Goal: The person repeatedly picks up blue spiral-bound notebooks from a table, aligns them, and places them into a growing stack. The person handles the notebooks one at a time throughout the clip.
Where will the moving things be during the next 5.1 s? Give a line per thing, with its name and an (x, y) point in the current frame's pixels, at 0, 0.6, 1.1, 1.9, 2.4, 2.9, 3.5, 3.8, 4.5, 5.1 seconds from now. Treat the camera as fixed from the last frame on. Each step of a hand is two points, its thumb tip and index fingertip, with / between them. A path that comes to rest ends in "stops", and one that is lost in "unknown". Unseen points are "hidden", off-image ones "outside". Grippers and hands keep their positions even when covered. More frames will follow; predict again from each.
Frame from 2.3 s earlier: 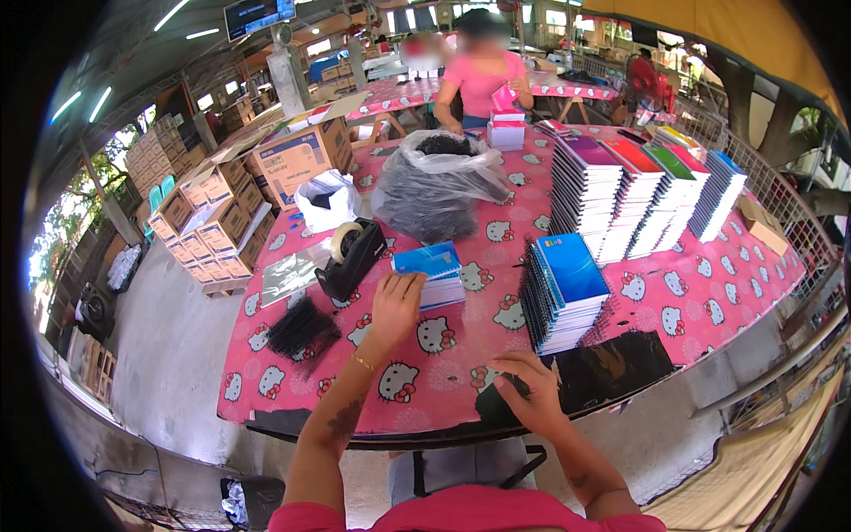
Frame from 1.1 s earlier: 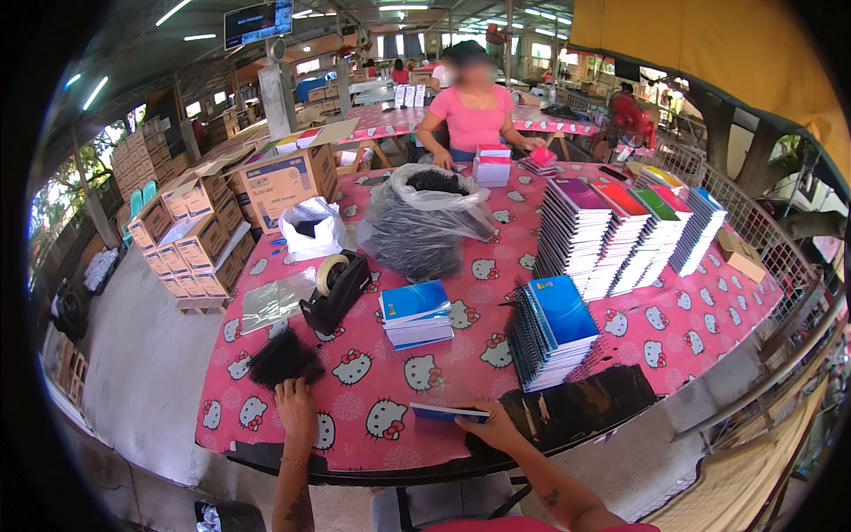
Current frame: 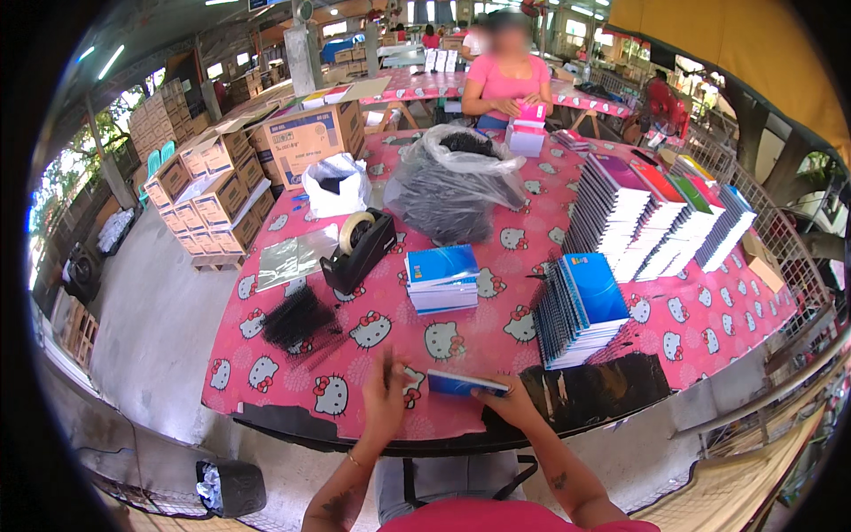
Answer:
blue notebook: (465, 384) (464, 386) (465, 386) (462, 389) (461, 391) (459, 390) (473, 388) (471, 378) (466, 384) (495, 390)
black spiral coil: (387, 370) (406, 390) (410, 385) (410, 377) (415, 381) (435, 371) (468, 374) (464, 365) (467, 378) (497, 381)
left hand: (400, 368)/(391, 344) (419, 386)/(418, 371) (425, 384)/(424, 372) (423, 377)/(422, 365) (429, 385)/(425, 373) (442, 382)/(417, 337) (470, 392)/(456, 344) (475, 422)/(465, 377) (493, 420)/(489, 374) (492, 392)/(493, 379)
right hand: (473, 395)/(470, 383) (474, 397)/(469, 382) (472, 396)/(467, 381) (474, 396)/(469, 379) (472, 398)/(464, 380) (465, 391)/(459, 375) (471, 395)/(465, 370) (474, 389)/(467, 363) (479, 399)/(471, 384) (510, 389)/(507, 381)

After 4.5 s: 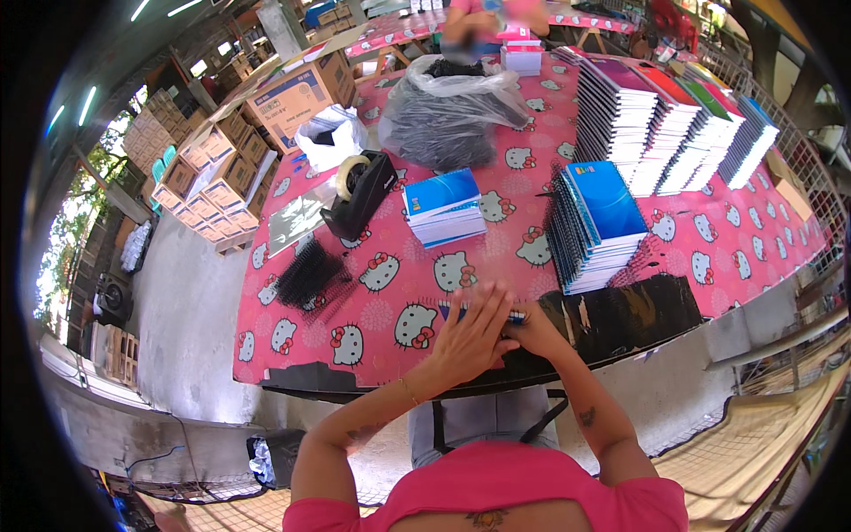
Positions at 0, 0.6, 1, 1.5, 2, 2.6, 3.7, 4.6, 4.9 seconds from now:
blue notebook: (481, 315) (511, 319) (510, 320) (610, 178) (606, 198) stops
blue notebook: (440, 192) (440, 192) (440, 192) (440, 192) (440, 192) (429, 192) (470, 296) (477, 301) (477, 303)
black spiral coil: (481, 309) (513, 309) (512, 310) (579, 180) (581, 203) stops
left hand: (513, 352)/(505, 302) (508, 321)/(507, 307) (504, 326)/(504, 309) (577, 197)/(597, 189) (484, 211)/(475, 182) (414, 202)/(407, 198) (451, 305)/(451, 276) (425, 304)/(424, 291) (428, 298)/(425, 290)
right hand: (499, 330)/(489, 315) (527, 317)/(525, 309) (520, 318)/(526, 311) (617, 241)/(639, 201) (566, 297)/(575, 256) (455, 232)/(465, 194) (482, 305)/(493, 257) (487, 307)/(481, 292) (486, 308)/(481, 293)

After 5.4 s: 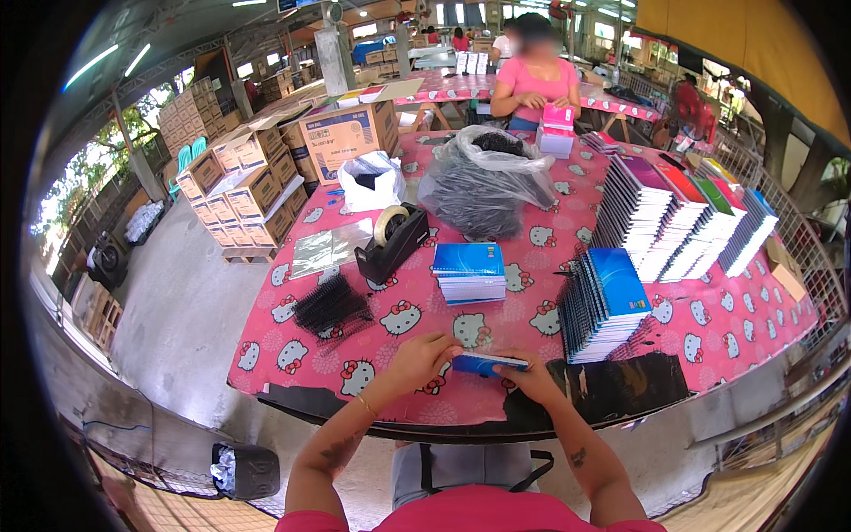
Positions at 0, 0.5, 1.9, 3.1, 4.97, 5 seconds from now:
blue notebook: (488, 364) (484, 367) (480, 369) (501, 380) (623, 279) (623, 279)
black spiral coil: (451, 348) (466, 346) (480, 363) (504, 372) (602, 280) (602, 280)
left hand: (461, 356)/(461, 341) (475, 366)/(451, 321) (502, 415)/(491, 368) (496, 371)/(497, 363) (430, 260)/(434, 264) (427, 261)/(432, 265)
right hand: (497, 371)/(491, 358) (487, 368)/(485, 352) (492, 380)/(485, 361) (512, 377)/(517, 370) (472, 309)/(488, 276) (469, 313)/(482, 278)

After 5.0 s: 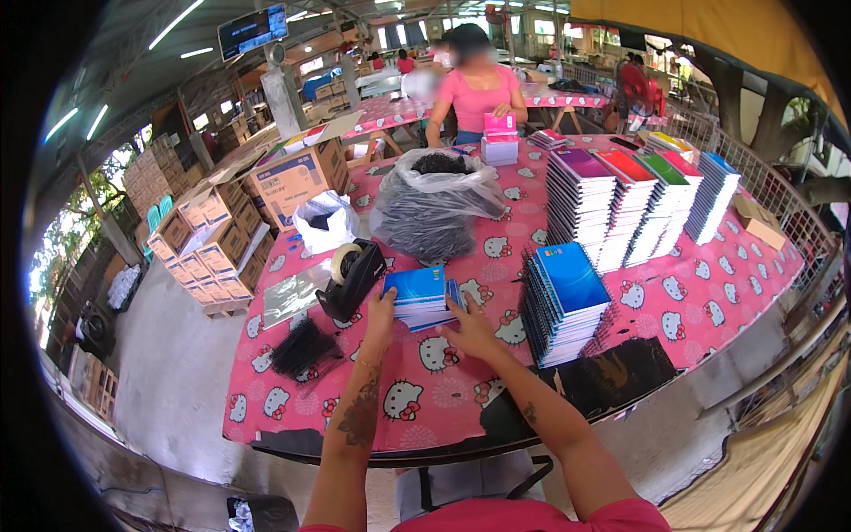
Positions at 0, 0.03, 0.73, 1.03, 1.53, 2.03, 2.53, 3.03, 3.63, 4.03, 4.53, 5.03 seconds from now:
blue notebook: hidden hidden hidden hidden (435, 365) (438, 371) (445, 355) (393, 342) (417, 284) (415, 300) (421, 297) (462, 375)
small stack of blue notebooks: (420, 295) (419, 299) (404, 294) (383, 290) (434, 357) (437, 367) (445, 358) (395, 343) (420, 293) (425, 314) (417, 321) (417, 321)
left hand: (393, 288)/(399, 291) (390, 290)/(397, 292) (378, 291)/(382, 294) (370, 284)/(363, 271) (415, 367)/(394, 326) (417, 386)/(405, 363) (416, 369)/(412, 357) (376, 340)/(378, 333) (412, 292)/(409, 297) (412, 305)/(414, 302) (439, 322)/(436, 303) (444, 367)/(445, 342)
right hand: (441, 329)/(451, 294) (438, 333)/(446, 298) (431, 335)/(437, 295) (437, 321)/(452, 278) (455, 367)/(455, 331) (450, 379)/(454, 353) (459, 363)/(461, 351) (481, 337)/(480, 328) (444, 258)/(444, 269) (454, 312)/(458, 325) (408, 382)/(414, 348) (473, 377)/(477, 352)

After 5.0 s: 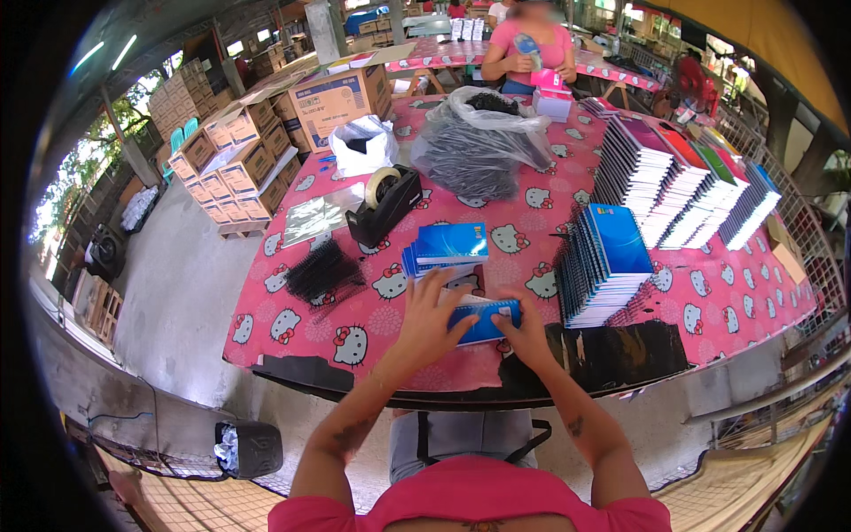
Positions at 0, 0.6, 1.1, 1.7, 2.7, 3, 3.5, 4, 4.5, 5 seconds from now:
blue notebook: (484, 321) (485, 326) (480, 328) (478, 330) (479, 348) (478, 344) (487, 347) (486, 347) (479, 345) (470, 338)
black spiral coil: hidden hidden (366, 286) (421, 326) (445, 330) (458, 323) (480, 330) (485, 338) (481, 339) (471, 331)
left hand: (468, 309)/(474, 282) (423, 322)/(425, 294) (386, 302)/(383, 282) (433, 324)/(430, 314) (456, 340)/(448, 313) (463, 334)/(438, 291) (480, 337)/(456, 289) (497, 372)/(482, 321) (492, 374)/(488, 334) (500, 372)/(489, 325)
right hand: (493, 324)/(500, 299) (498, 333)/(503, 322) (490, 335)/(486, 322) (491, 338)/(486, 324) (492, 353)/(487, 337) (487, 345)/(483, 330) (488, 344)/(484, 328) (484, 346)/(477, 329) (481, 352)/(475, 334) (482, 349)/(475, 336)

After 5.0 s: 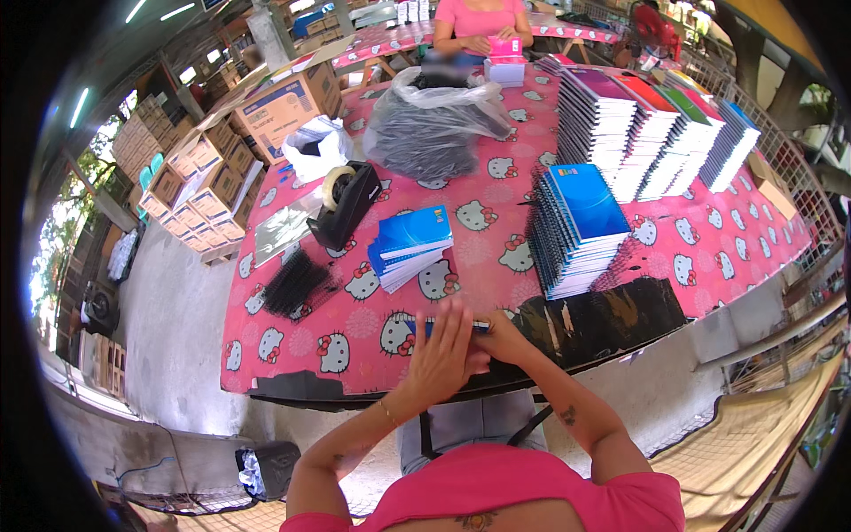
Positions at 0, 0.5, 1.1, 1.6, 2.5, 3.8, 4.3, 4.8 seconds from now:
blue notebook: (449, 327) (478, 326) (476, 329) (574, 171) (586, 198) stops
blue notebook: (415, 229) (415, 229) (415, 229) (415, 229) (425, 263) (466, 323) (468, 334) (479, 324)
black spiral coil: (448, 321) (481, 319) (478, 321) (542, 181) (562, 203) stops
black spiral coil: hidden hidden hidden hidden hidden (406, 324) (419, 323) (455, 300)
left hand: (486, 357)/(466, 310) (471, 331)/(471, 317) (469, 332)/(466, 316) (539, 208)/(560, 187) (412, 282)/(417, 261) (414, 325)/(412, 310) (432, 332)/(428, 313) (468, 356)/(441, 308)
right hand: (465, 335)/(456, 323) (480, 333)/(475, 310) (485, 329)/(489, 321) (615, 240)/(651, 199) (499, 314)/(511, 273) (477, 332)/(471, 317) (481, 336)/(473, 321) (479, 328)/(473, 311)

